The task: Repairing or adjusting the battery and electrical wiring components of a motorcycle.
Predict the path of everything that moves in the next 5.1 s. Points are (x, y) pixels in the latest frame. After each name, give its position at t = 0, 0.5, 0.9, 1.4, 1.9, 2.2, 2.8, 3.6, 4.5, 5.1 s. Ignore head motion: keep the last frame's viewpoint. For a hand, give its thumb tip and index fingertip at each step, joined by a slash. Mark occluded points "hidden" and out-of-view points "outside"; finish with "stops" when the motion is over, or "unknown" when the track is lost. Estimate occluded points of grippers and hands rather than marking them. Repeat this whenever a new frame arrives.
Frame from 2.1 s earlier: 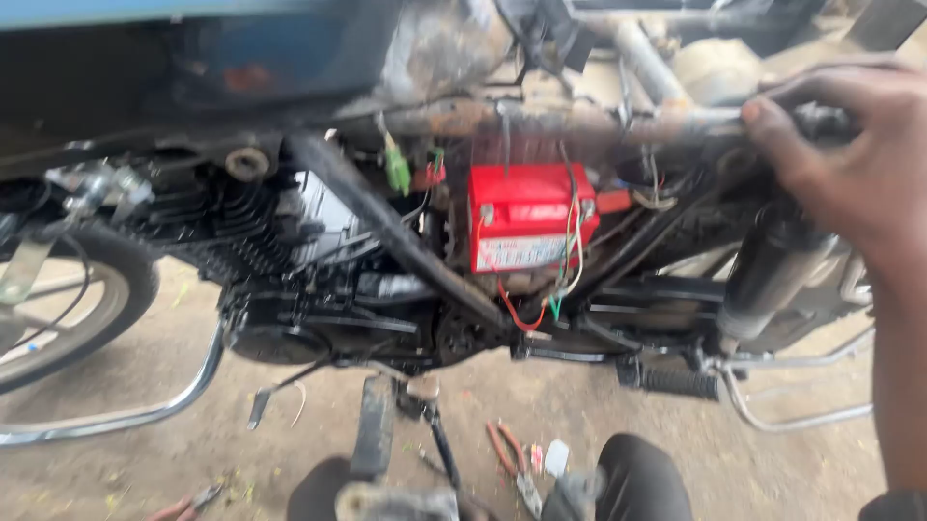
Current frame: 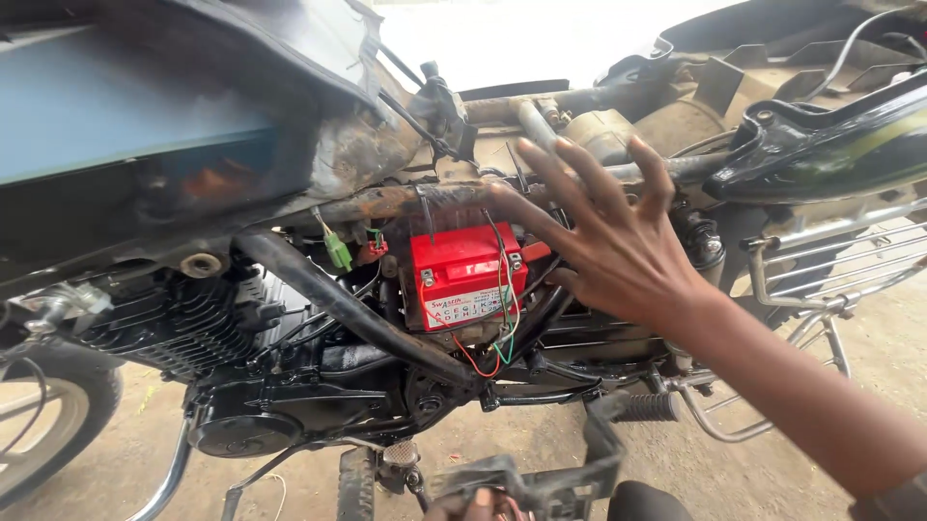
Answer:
grey metal battery bracket: hidden (564, 473) (554, 440) (538, 358) (515, 337) (503, 336) (505, 342) (534, 371) (546, 396) (456, 401)
right hand: (564, 273)/(504, 190) (544, 286)/(504, 189) (544, 280)/(496, 197) (538, 281)/(499, 206) (538, 271)/(496, 206) (537, 277)/(501, 208) (544, 283)/(500, 207) (547, 282)/(502, 209) (538, 234)/(512, 201) (586, 471)/(564, 421)

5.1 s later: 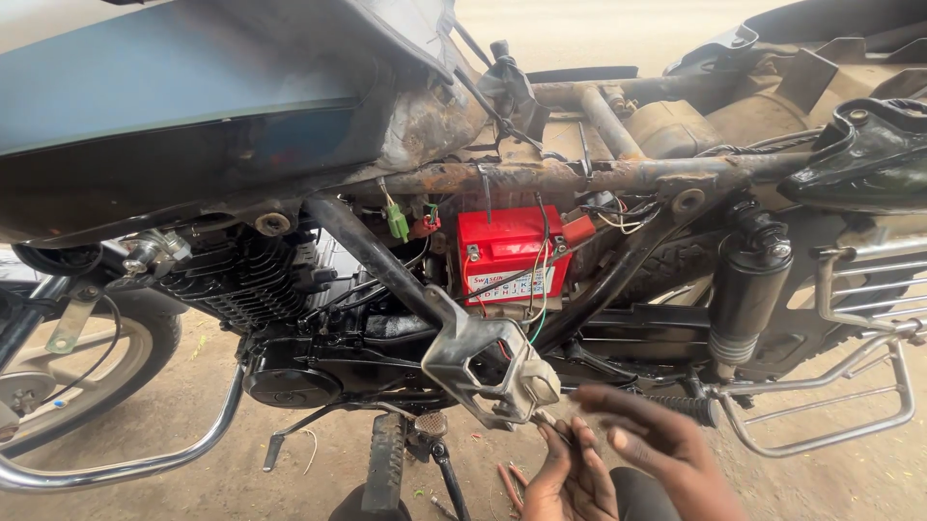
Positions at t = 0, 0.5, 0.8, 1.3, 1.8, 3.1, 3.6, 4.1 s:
grey metal battery bracket: (490, 365) (485, 380) (495, 436) (576, 367) (562, 330) (547, 322) (520, 316) (521, 287)
left hand: (548, 433)/(563, 426) (565, 435)/(573, 426) (599, 472)/(622, 460) (463, 411)/(464, 395) (461, 352)/(463, 342) (453, 350)/(457, 342) (422, 317)/(422, 302) (430, 295)/(425, 280)
right hand: (615, 438)/(596, 391) (596, 451)/(575, 429) (621, 415)/(597, 416) (719, 348)/(673, 347) (703, 343)/(670, 331) (691, 324)/(654, 317) (641, 331)/(621, 315) (638, 276)/(629, 280)

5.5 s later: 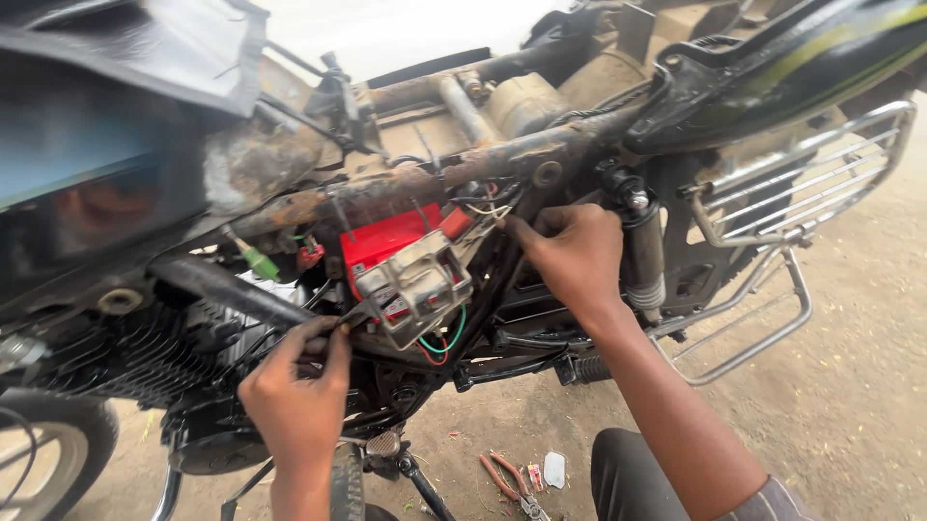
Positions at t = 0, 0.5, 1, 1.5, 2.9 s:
left hand: (338, 330)/(329, 317) (340, 328)/(329, 318) (325, 349)/(307, 339) (341, 328)/(331, 318) (319, 323)/(314, 314)
right hand: (512, 219)/(535, 239) (518, 227)/(535, 247) (527, 237)/(550, 253) (531, 228)/(543, 205) (505, 228)/(513, 215)

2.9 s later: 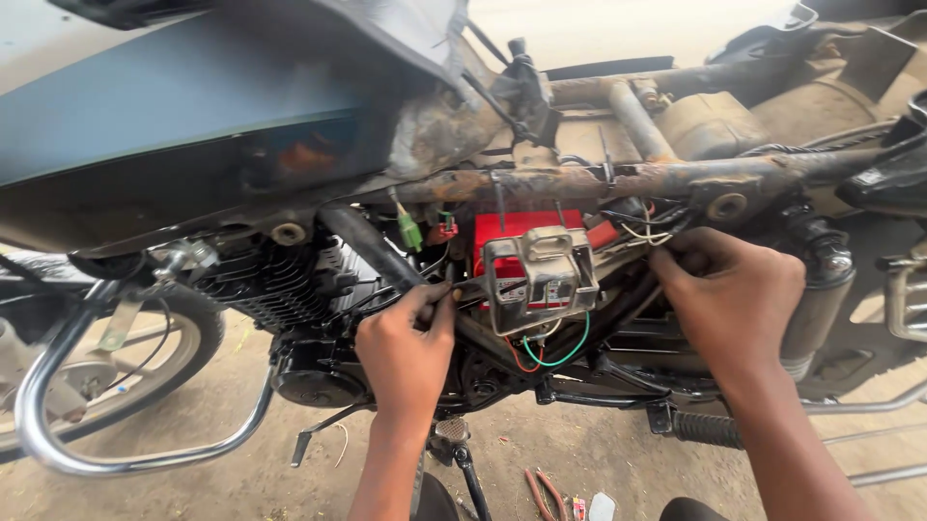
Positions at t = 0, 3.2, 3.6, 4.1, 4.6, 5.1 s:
grey metal battery bracket: (540, 279) (715, 513) (701, 466) (677, 432) (661, 406) (649, 418)
thin black cable: hidden (537, 303) (564, 305) (555, 317) (557, 321) (568, 317)
red fuse holder with wiring: (601, 233) (601, 233) (601, 233) (601, 233) (620, 268) (628, 276)
left hand: (448, 292)/(445, 282) (484, 336)/(474, 320) (488, 340)/(487, 327) (491, 339)/(493, 324) (488, 346)/(493, 327) (487, 350)/(501, 330)
right hand: (658, 249)/(671, 237) (718, 495)/(698, 472) (682, 375)/(659, 331) (635, 314)/(612, 277) (640, 314)/(632, 283) (615, 311)/(623, 302)

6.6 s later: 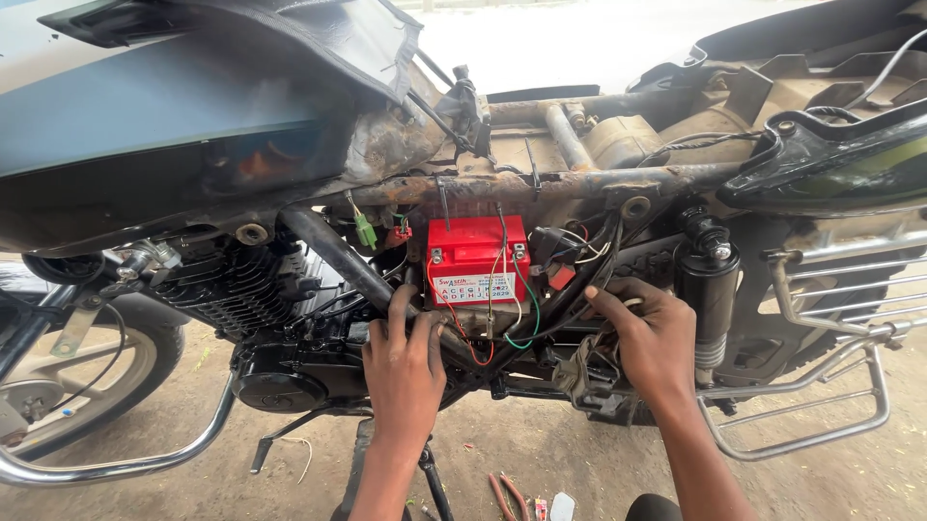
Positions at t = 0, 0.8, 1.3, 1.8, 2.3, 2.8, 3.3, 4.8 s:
grey metal battery bracket: (594, 373) (582, 355) (577, 351) (560, 340) (555, 341) (570, 340) (593, 362) (509, 351)
thin black cable: (577, 301) (573, 295) (566, 290) (544, 295) (535, 299) (544, 302) (572, 304) (472, 236)
red, green and white wires: (507, 330) (507, 330) (516, 324) (484, 330) (471, 330) (466, 333) (495, 321) (430, 354)
red fuse holder with wiring: (561, 276) (573, 263) (568, 261) (567, 254) (569, 262) (573, 261) (568, 267) hidden
left hand: (438, 331)/(431, 323) (444, 341)/(434, 330) (533, 341)/(505, 339) (487, 357)/(471, 350) (470, 357)/(456, 358) (462, 364)/(456, 366) (494, 344)/(486, 333) (376, 266)/(366, 258)
right hand: (592, 294)/(591, 294) (593, 266)/(600, 262) (576, 262)/(579, 256) (577, 248)/(579, 246) (579, 235)/(577, 237) (588, 231)/(587, 232) (582, 264)/(578, 263) (523, 226)/(521, 229)

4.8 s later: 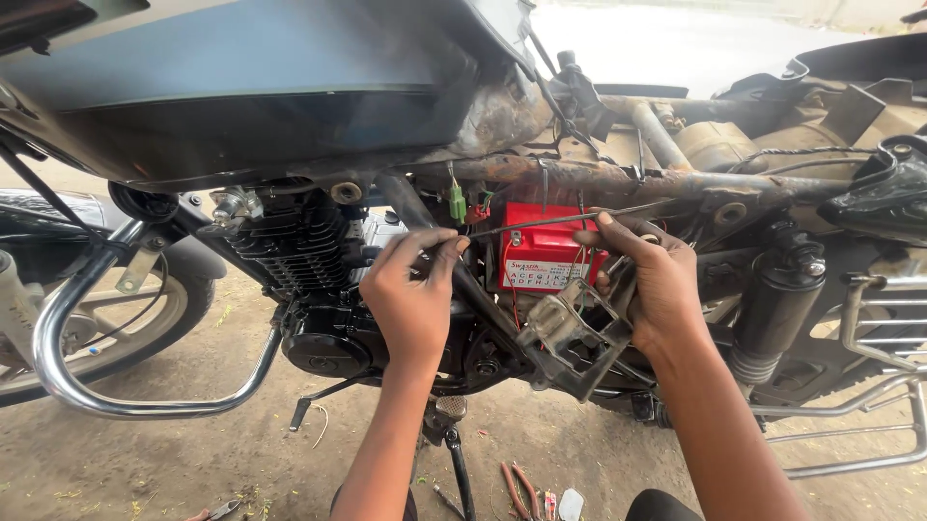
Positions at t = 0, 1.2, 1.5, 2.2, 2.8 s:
grey metal battery bracket: (575, 340) (582, 344) (581, 344) (589, 351) (596, 377)
thin black cable: (550, 221) hidden hidden (546, 194) (548, 214)
left hand: (460, 238)/(450, 229) (464, 209)/(441, 230) (471, 211)/(443, 233) (446, 215)/(447, 222) (423, 264)/(427, 248)
right hand: (608, 217)/(601, 220) (595, 224)/(597, 200) (594, 220)/(594, 204) (604, 227)/(596, 207) (606, 246)/(588, 211)

